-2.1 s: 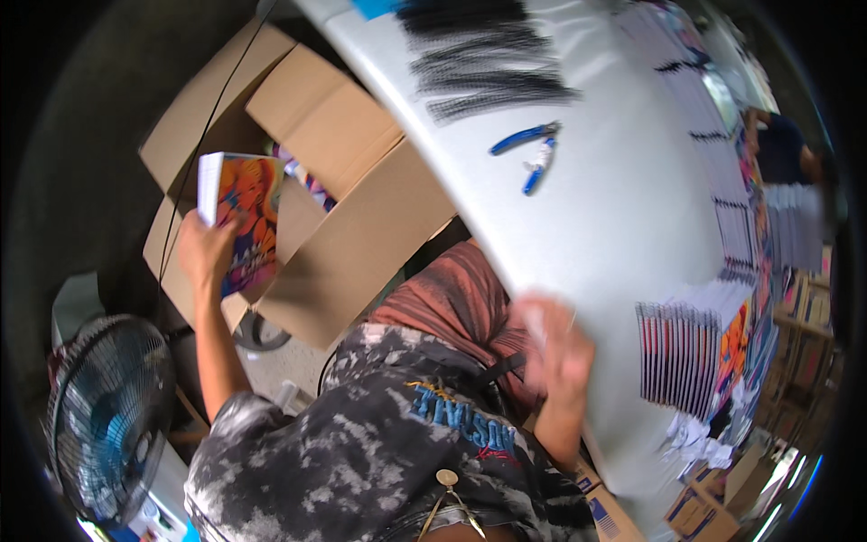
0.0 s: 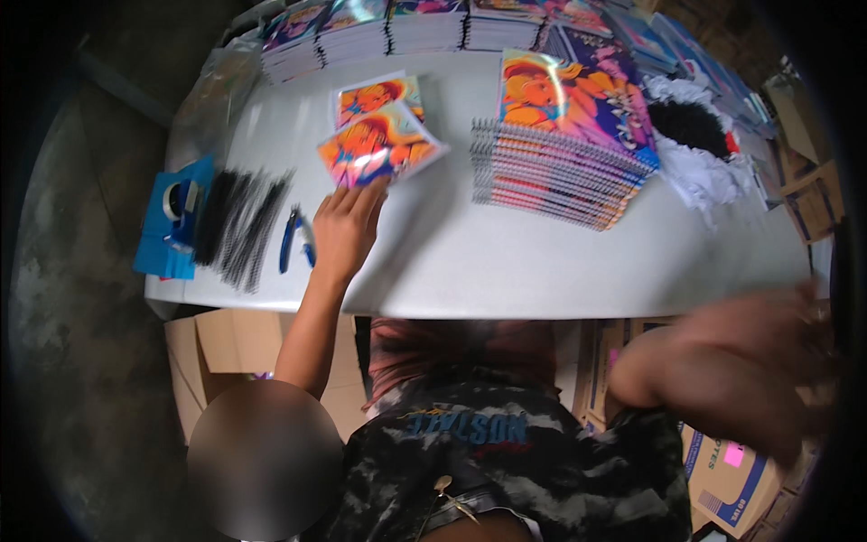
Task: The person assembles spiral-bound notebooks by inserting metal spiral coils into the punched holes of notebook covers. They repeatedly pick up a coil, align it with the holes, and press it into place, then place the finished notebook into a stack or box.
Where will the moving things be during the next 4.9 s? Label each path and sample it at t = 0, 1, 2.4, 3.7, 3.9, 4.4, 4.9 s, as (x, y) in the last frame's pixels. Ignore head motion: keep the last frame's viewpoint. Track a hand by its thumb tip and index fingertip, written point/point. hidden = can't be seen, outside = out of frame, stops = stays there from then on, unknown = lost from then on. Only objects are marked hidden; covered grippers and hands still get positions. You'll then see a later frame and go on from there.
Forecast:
Glam Girl notebook: (379, 145) (442, 239) (445, 225) (425, 267) (423, 285) (435, 272) (428, 278)
black spiral coil: hidden hidden (351, 202) (350, 225) (317, 238) (345, 238) (353, 243)
left hand: (383, 196)/(383, 182) (273, 202)/(259, 196) (343, 196)/(347, 221) (414, 301)/(367, 232) (373, 287)/(301, 220) (410, 293)/(351, 231) (389, 269)/(312, 194)

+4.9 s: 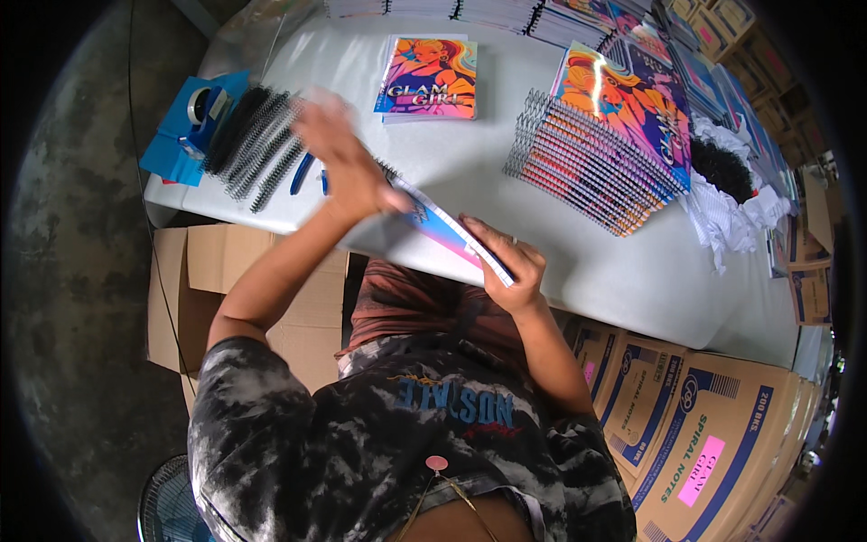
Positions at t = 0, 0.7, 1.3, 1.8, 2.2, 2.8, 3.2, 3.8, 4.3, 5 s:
Glam Girl notebook: (447, 228) (437, 215) (436, 199) (427, 180) (438, 171) (428, 235) (481, 227) (634, 106) stops
loose Glam Girl cover sheet: hidden hidden hidden hidden hidden hidden hidden (499, 29) (499, 29) (452, 21)
black spiral coil: (385, 171) (371, 156) (402, 162) (407, 148) (424, 149) (435, 172) (542, 209) (620, 134) hidden hidden
left hand: (413, 207)/(357, 112) (439, 305)/(449, 224) (445, 309)/(463, 238) (465, 308)/(478, 212) (476, 300)/(457, 218) (410, 172)/(421, 167) (462, 190)/(460, 175) (568, 67)/(552, 74) (471, 90)/(442, 57) (434, 122)/(433, 99)
right hand: (488, 245)/(473, 220) (487, 239)/(476, 211) (474, 233)/(472, 202) (462, 230)/(468, 192) (456, 222)/(469, 176) (433, 189)/(440, 177) (492, 186)/(507, 168) (694, 164)/(691, 152) (547, 160)/(569, 129) (455, 53)/(454, 52)

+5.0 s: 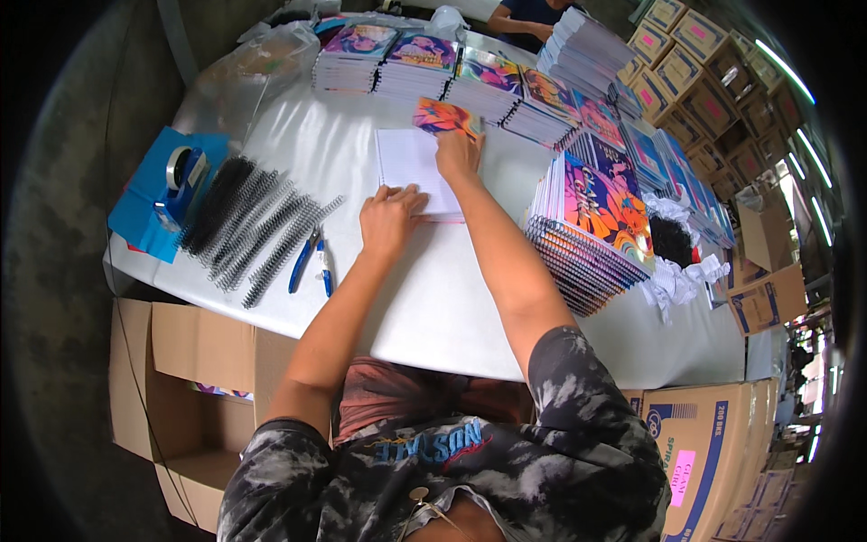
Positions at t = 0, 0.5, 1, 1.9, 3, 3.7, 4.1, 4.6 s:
Glam Girl notebook: (417, 171) (416, 180) (464, 316) (479, 291) (474, 302) (468, 342) stops
loose Glam Girl cover sheet: (447, 118) (419, 172) hidden hidden hidden hidden hidden hidden
black spiral coil: hidden hidden hidden (267, 198) (420, 249) (379, 276) (420, 297) (428, 306)
left hand: (423, 220)/(423, 197) (418, 207)/(402, 182) (407, 311)/(409, 293) (286, 195)/(281, 188) (422, 250)/(434, 226) (421, 379)/(425, 313) (443, 345)/(425, 273) (434, 351)/(427, 276)
right hand: (439, 146)/(437, 144) (438, 205)/(439, 187) (493, 326)/(494, 315) (514, 307)/(518, 282) (505, 316)/(504, 296) (485, 346)/(487, 328) (478, 347)/(480, 326) (473, 346)/(475, 328)

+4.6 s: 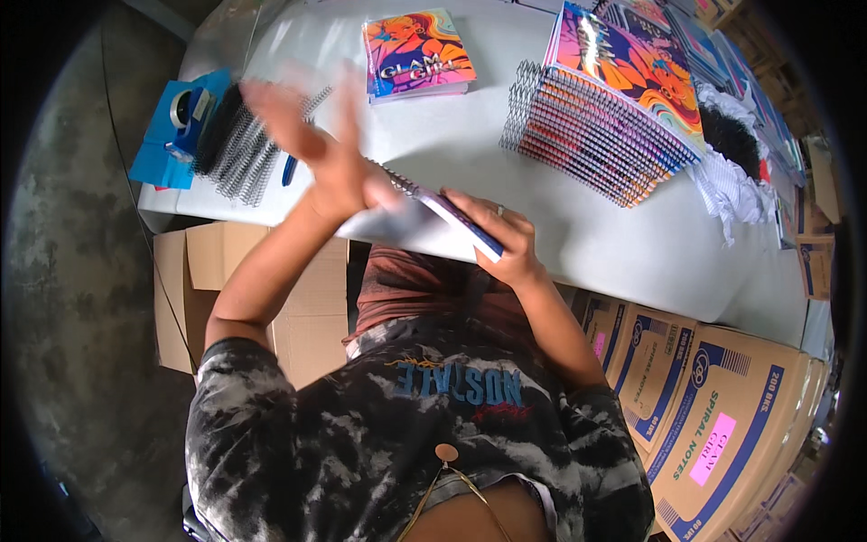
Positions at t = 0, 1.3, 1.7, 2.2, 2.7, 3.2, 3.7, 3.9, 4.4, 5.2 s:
Glam Girl notebook: (444, 221) (394, 161) (420, 222) (449, 160) (637, 69) (625, 62) stops
Glam Girl notebook: (416, 53) (416, 53) (416, 53) (416, 53) (416, 53) (409, 117) (464, 176) (456, 163) (457, 151) (451, 155)
black spiral coil: (396, 179) (401, 133) (393, 133) (535, 102) (621, 98) hidden hidden hidden hidden hidden
black spiral coil: hidden hidden hidden hidden hidden hidden hidden hidden (291, 96) (333, 105)
left hand: (418, 233)/(378, 143) (474, 277)/(469, 187) (370, 149)/(373, 139) (424, 106)/(409, 50) (552, 34)/(536, 22) (402, 177)/(412, 167) (398, 179)/(399, 151) (317, 123)/(312, 111) (289, 93)/(294, 94) (345, 91)/(337, 115)
right hand: (462, 227)/(451, 201) (442, 195)/(443, 155) (411, 146)/(409, 134) (472, 121)/(501, 104) (687, 132)/(709, 130) (450, 183)/(435, 137) (498, 185)/(504, 166) (495, 188)/(495, 175) (501, 164)/(498, 142) (492, 171)/(481, 148)

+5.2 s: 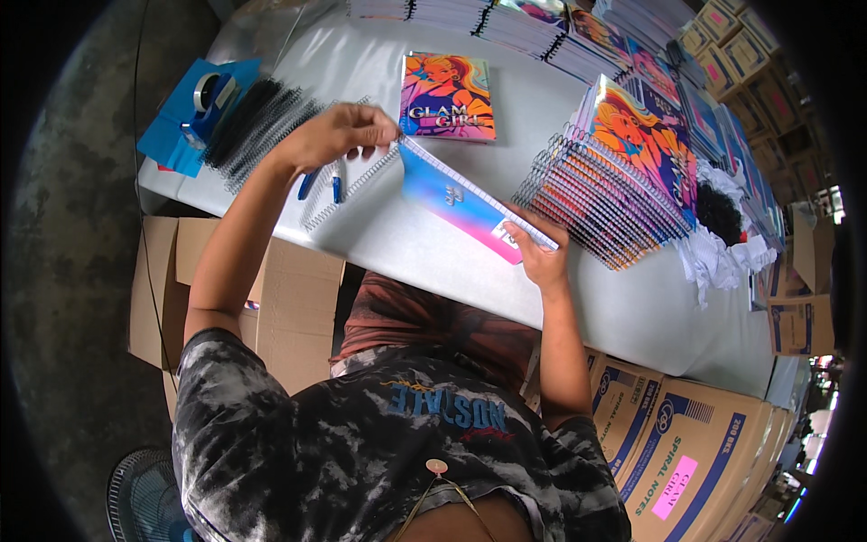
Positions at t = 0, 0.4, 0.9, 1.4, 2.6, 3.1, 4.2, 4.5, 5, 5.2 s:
Glam Girl notebook: (470, 201) (468, 199) (465, 205) (461, 244) (467, 274) (450, 239) (433, 238) (449, 238) (639, 142) (663, 135)
black spiral coil: (379, 130) (381, 135) (391, 144) (419, 180) (440, 230) (416, 188) (440, 177) (475, 187) (608, 177) (641, 177)
left hand: (394, 120)/(380, 141) (392, 140)/(399, 129) (394, 148)/(409, 118) (437, 190)/(374, 91) (467, 288)/(436, 163) (463, 334)/(499, 260) (402, 188)/(399, 163) (442, 185)/(446, 175) (623, 49)/(599, 15) (614, 82)/(601, 63)
right hand: (509, 224)/(504, 202) (507, 221)/(506, 203) (503, 227)/(501, 206) (504, 266)/(496, 242) (483, 279)/(483, 252) (482, 273)/(488, 243) (465, 208)/(464, 167) (456, 201)/(475, 189) (786, 281)/(788, 246) (734, 225)/(711, 184)

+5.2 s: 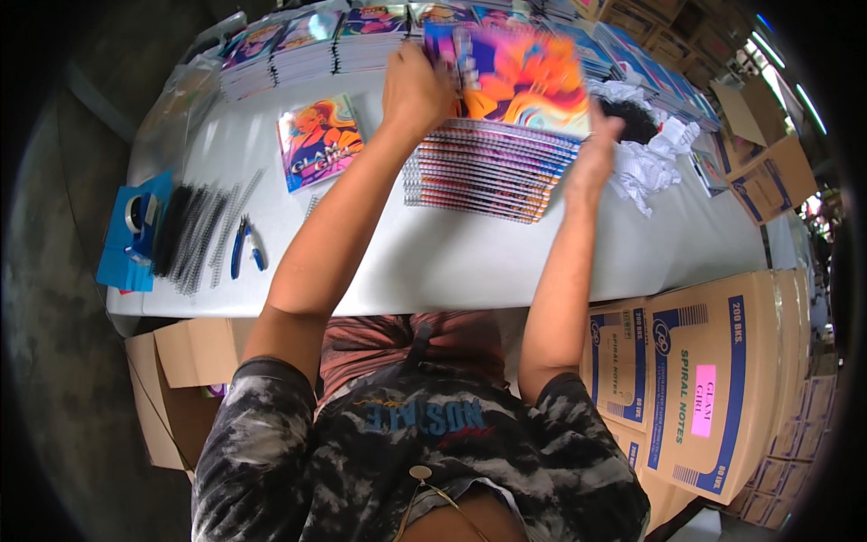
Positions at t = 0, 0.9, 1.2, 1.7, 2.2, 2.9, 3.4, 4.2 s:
Glam Girl notebook: (508, 79) (506, 97) stops
Glam Girl notebook: (322, 138) (322, 138) (326, 139) (387, 245) (380, 230) (371, 234) (377, 228) (386, 222)
black spiral coil: (312, 206) (265, 203) (213, 206) hidden hidden hidden hidden hidden
black spiral coil: hidden hidden hidden hidden (234, 201) (226, 216) (243, 210) (302, 199)
left hand: (436, 59)/(418, 49) (265, 225)/(258, 220) (230, 208)/(212, 194) (342, 260)/(337, 247) (234, 203)/(223, 209) (211, 189)/(214, 182) (267, 204)/(271, 220) (296, 196)/(300, 220)
right hand: (621, 120)/(587, 97) (375, 196)/(362, 176) (333, 167)/(321, 161) (436, 251)/(437, 234) (417, 235)/(412, 217) (398, 245)/(384, 218) (408, 239)/(396, 213) (427, 226)/(420, 206)

